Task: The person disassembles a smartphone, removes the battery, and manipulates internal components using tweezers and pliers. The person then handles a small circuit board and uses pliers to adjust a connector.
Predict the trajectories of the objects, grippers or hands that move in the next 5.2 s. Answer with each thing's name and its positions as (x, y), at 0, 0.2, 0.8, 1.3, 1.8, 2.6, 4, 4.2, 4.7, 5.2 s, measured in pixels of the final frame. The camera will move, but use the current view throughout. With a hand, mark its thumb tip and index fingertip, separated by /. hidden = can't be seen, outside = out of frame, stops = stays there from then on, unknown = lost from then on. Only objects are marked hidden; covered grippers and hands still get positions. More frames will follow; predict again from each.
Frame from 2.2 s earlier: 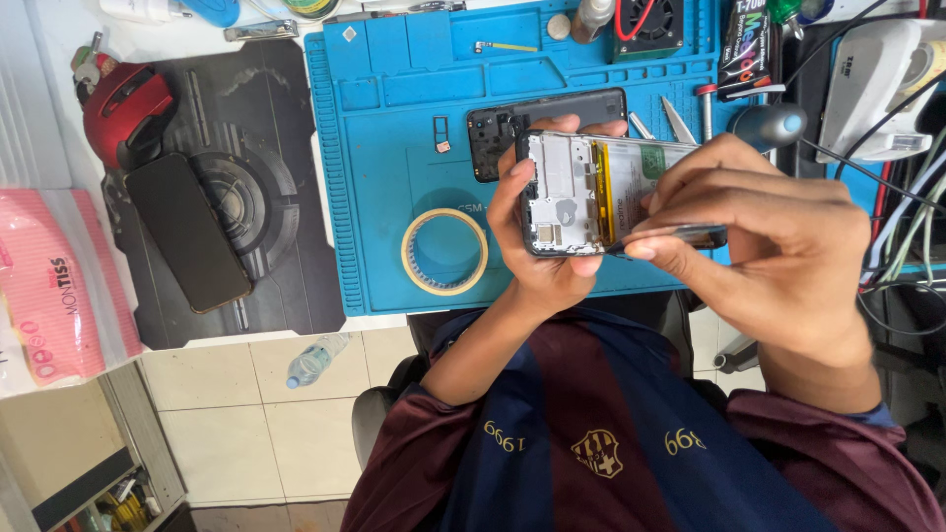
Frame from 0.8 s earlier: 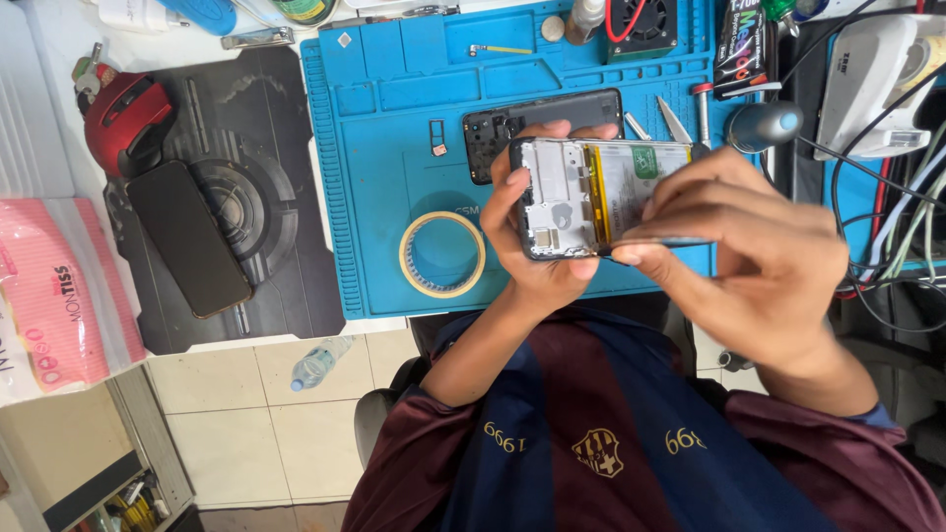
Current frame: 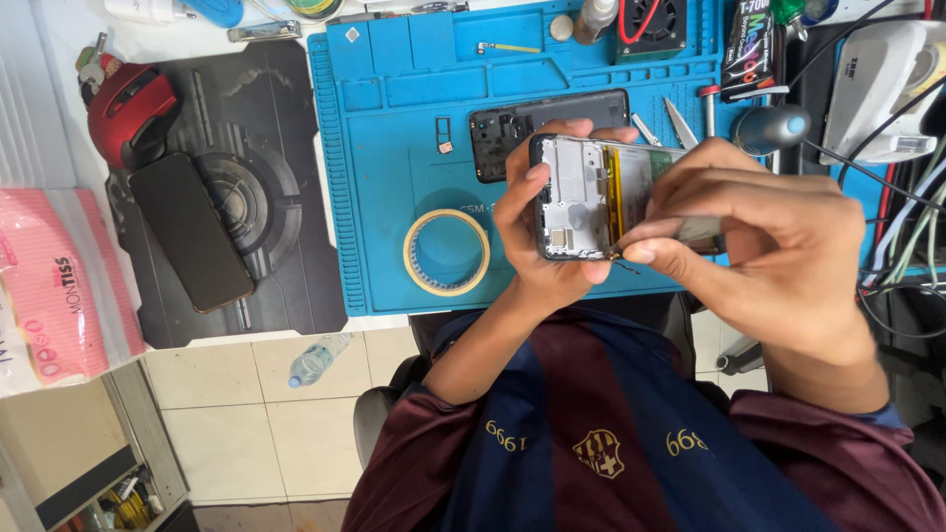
opened smartphone frame with battery: (621, 197) (622, 197) (628, 200) (637, 207) (626, 198) (590, 200) (388, 182) (498, 159) (573, 147) (556, 149)
flat metal pry card: (673, 231) (673, 237) (674, 245) (674, 251) (739, 193) (652, 206) (709, 204) (726, 183) (674, 151) (657, 151)
small flex cable: hidden hidden hidden hidden hidden hidden hidden hidden (653, 129) (619, 145)
left hand: (608, 278)/(541, 169) (607, 276)/(542, 167) (608, 286)/(552, 170) (620, 291)/(569, 174) (599, 261)/(547, 151) (569, 261)/(504, 152) (366, 211)/(300, 144) (474, 197)/(417, 127) (536, 195)/(510, 83) (515, 212)/(483, 71)
right hand: (627, 249)/(641, 218) (626, 247)/(645, 223) (630, 246)/(647, 230) (627, 255)/(645, 239) (674, 204)/(696, 186) (618, 244)/(624, 226) (686, 224)/(684, 217) (705, 195)/(702, 192) (674, 148)/(666, 146) (645, 163)/(642, 159)

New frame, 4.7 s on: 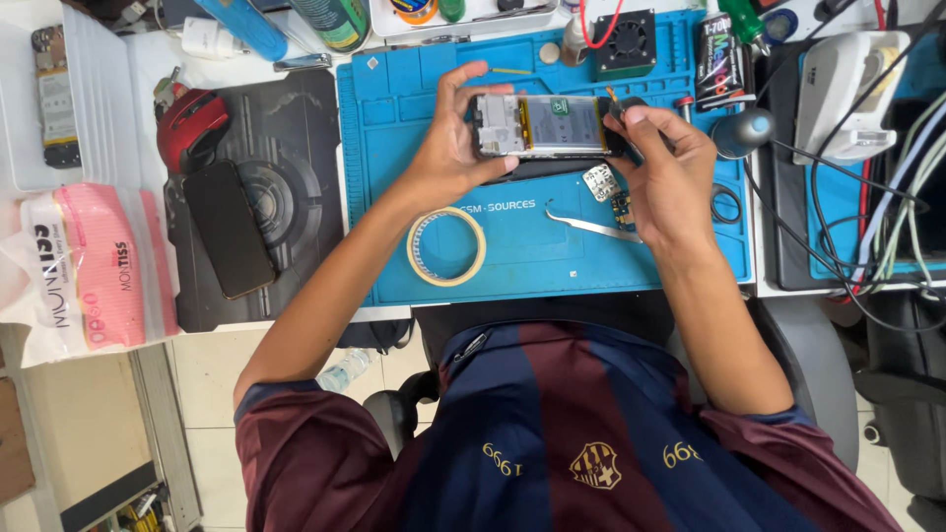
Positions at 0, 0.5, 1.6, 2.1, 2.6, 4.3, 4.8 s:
flat metal pry card: (639, 127) (627, 130) (617, 175) (606, 234) (622, 242) stops
small flex cable: (613, 100) (588, 119) (578, 188) (556, 166) (580, 174) (538, 159) (531, 162)
left hand: (518, 167)/(491, 66) (504, 191)/(472, 63) (576, 200)/(571, 186) (563, 176)/(572, 173) (583, 184)/(593, 178) (525, 166)/(530, 160) (517, 170)/(512, 153)
right hand: (632, 116)/(626, 115) (611, 133)/(609, 131) (590, 184)/(590, 181) (598, 238)/(587, 215) (627, 206)/(646, 175) unknown

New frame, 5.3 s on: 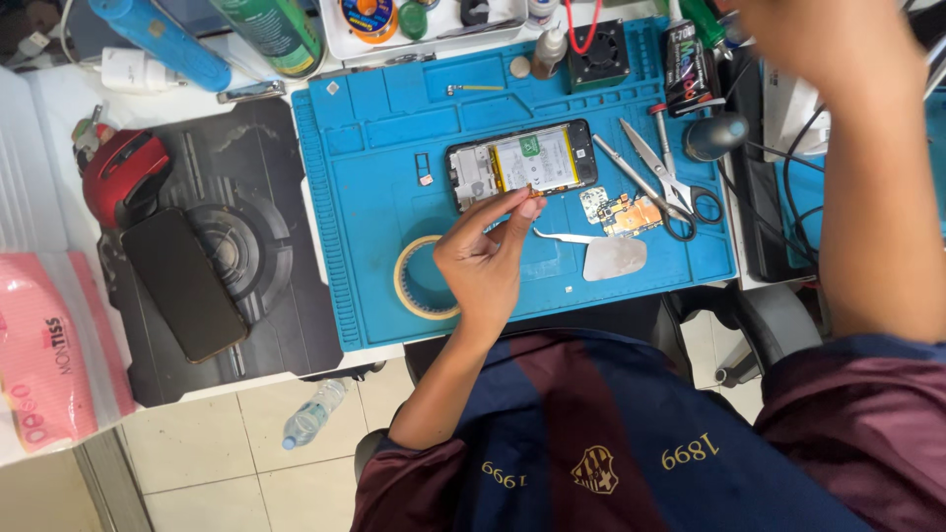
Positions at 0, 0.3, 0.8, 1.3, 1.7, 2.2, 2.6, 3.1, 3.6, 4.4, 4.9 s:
small flex cable: (541, 192) (562, 192) (581, 196) (582, 203) (575, 200) (569, 197) (570, 189) (574, 183) (563, 161) (591, 171) (570, 147)
black and red toothbrush: hidden hidden hidden hidden hidden hidden hidden (671, 37) (663, 71) (649, 129) (623, 191)
gray lamp with blue button: (715, 136) (715, 136) (715, 136) (715, 136) (715, 136) (692, 159) (697, 175) stops
silver craft knife: (631, 174) (636, 170) (655, 181) stops
left hand: (532, 206)/(525, 185) (553, 206)/(550, 188) (566, 212)/(562, 195) (569, 216)/(565, 199) (563, 215)/(559, 196) (559, 212)/(555, 191) (565, 206)/(556, 186) (566, 196)/(562, 178) (558, 180)/(509, 160) (602, 187)/(570, 156) (577, 162)/(588, 156)
right hand: (687, 48)/(684, 35) (646, 204)/(650, 168) (690, 183)/(713, 171) (751, 144)/(740, 129) (728, 57)/(729, 54) (711, 65)/(739, 47) (740, 120)/(771, 94) (685, 8)/(689, 8) outside (621, 165)/(617, 157) (624, 197)/(636, 151)

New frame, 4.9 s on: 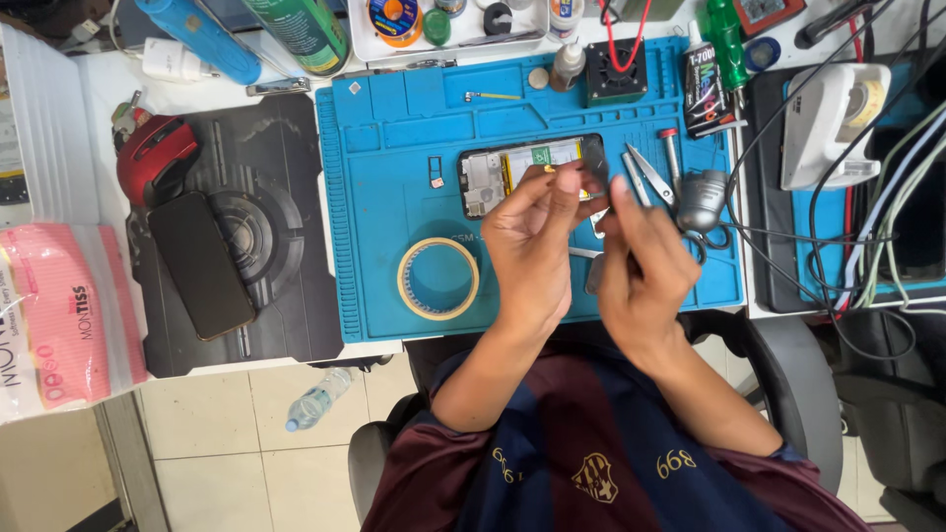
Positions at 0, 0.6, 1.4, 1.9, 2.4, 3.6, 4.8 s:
small flex cable: (565, 167) (551, 175) (557, 166) (572, 173) (585, 165) (567, 167) (611, 191)
black and red toothbrush: (615, 214) (602, 221) (613, 206) (635, 175) (662, 144) (609, 213) (673, 188)
left hand: (570, 182)/(583, 177) (554, 181)/(570, 179) (565, 176)/(577, 175) (578, 186)/(588, 178) (572, 185)/(584, 170) (556, 183)/(560, 172) (594, 194)/(596, 183)
right hand: (617, 220)/(628, 177) (607, 224)/(609, 186) (619, 215)/(620, 175) (599, 186)/(604, 169) (617, 158)/(619, 161) (596, 219)/(599, 183) (629, 186)/(636, 183)

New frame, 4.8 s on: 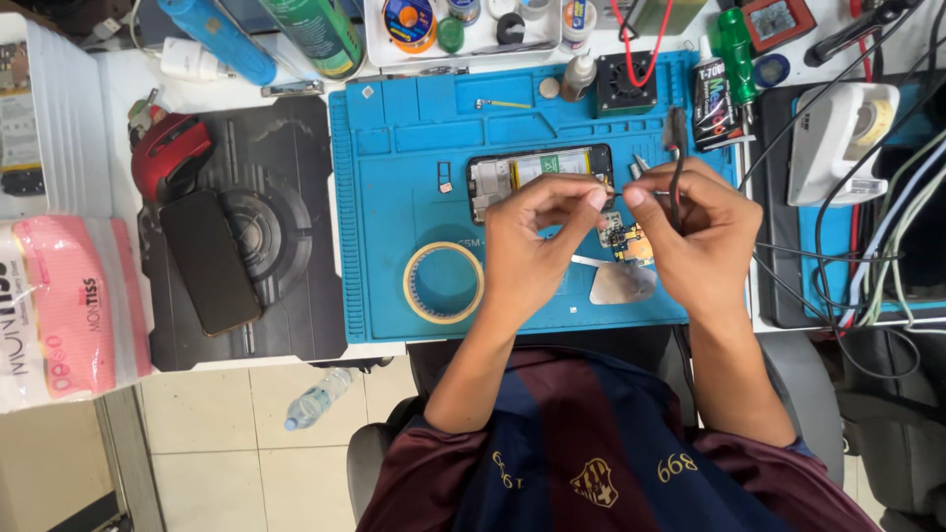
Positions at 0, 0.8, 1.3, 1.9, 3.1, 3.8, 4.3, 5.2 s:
small flex cable: (615, 194) (573, 173) (579, 175) (587, 178) (583, 181) (582, 181) (567, 175) hidden
black and red toothbrush: (676, 192) (653, 206) (651, 199) (706, 164) (647, 175) (636, 173) (644, 189) (638, 198)
left hand: (598, 197)/(600, 186) (569, 188)/(568, 165) (566, 189)/(568, 171) (577, 200)/(577, 176) (579, 203)/(571, 178) (576, 206)/(575, 187) (563, 197)/(564, 180) (561, 191)/(562, 175)
right hand: (632, 190)/(639, 187) (633, 191)/(632, 163) (637, 194)/(628, 167) (668, 164)/(682, 149) (596, 185)/(598, 174) (593, 184)/(599, 175) (639, 188)/(622, 154) (639, 192)/(615, 163)

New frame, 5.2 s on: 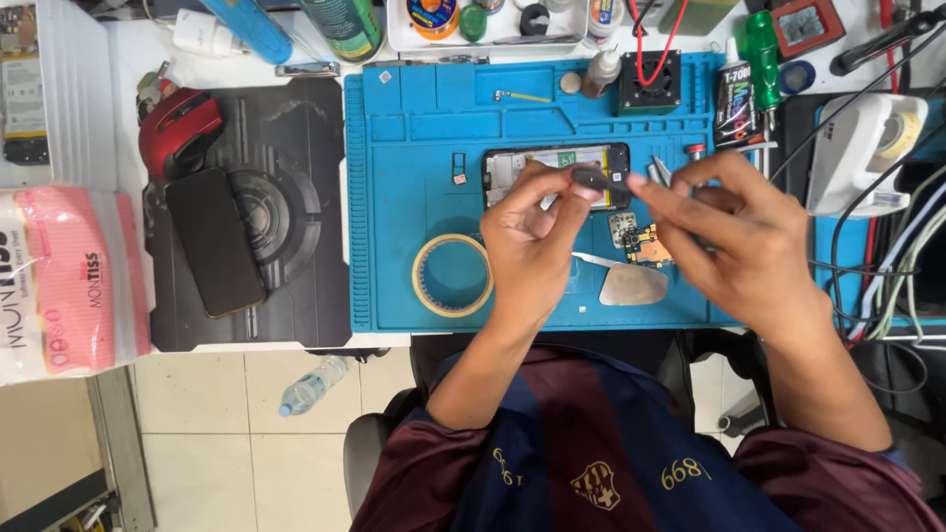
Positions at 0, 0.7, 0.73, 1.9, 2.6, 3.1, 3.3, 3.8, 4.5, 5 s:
small flex cable: hidden (583, 171) (584, 173) hidden (588, 183) (579, 202) (580, 210) (573, 222) (565, 219) (577, 217)
black and red toothbrush: (673, 204) (676, 181) (673, 188) (674, 208) (716, 158) (706, 159) (704, 152) (726, 158) stops
left hand: (589, 191)/(590, 175) (578, 193)/(579, 170) (578, 195)/(579, 170) (588, 200)/(589, 176) (582, 206)/(578, 171) (571, 222)/(569, 200) (571, 230)/(572, 214) (566, 239)/(566, 232) (560, 237)/(558, 229) (571, 236)/(570, 220)
right hand: (669, 198)/(650, 167) (663, 192)/(642, 161) (666, 189)/(645, 157) (665, 204)/(652, 175) (715, 169)/(711, 156) (717, 171)/(700, 156) (711, 162)/(694, 147) (604, 329)/(579, 318) (601, 318)/(578, 313) (615, 291)/(600, 281)

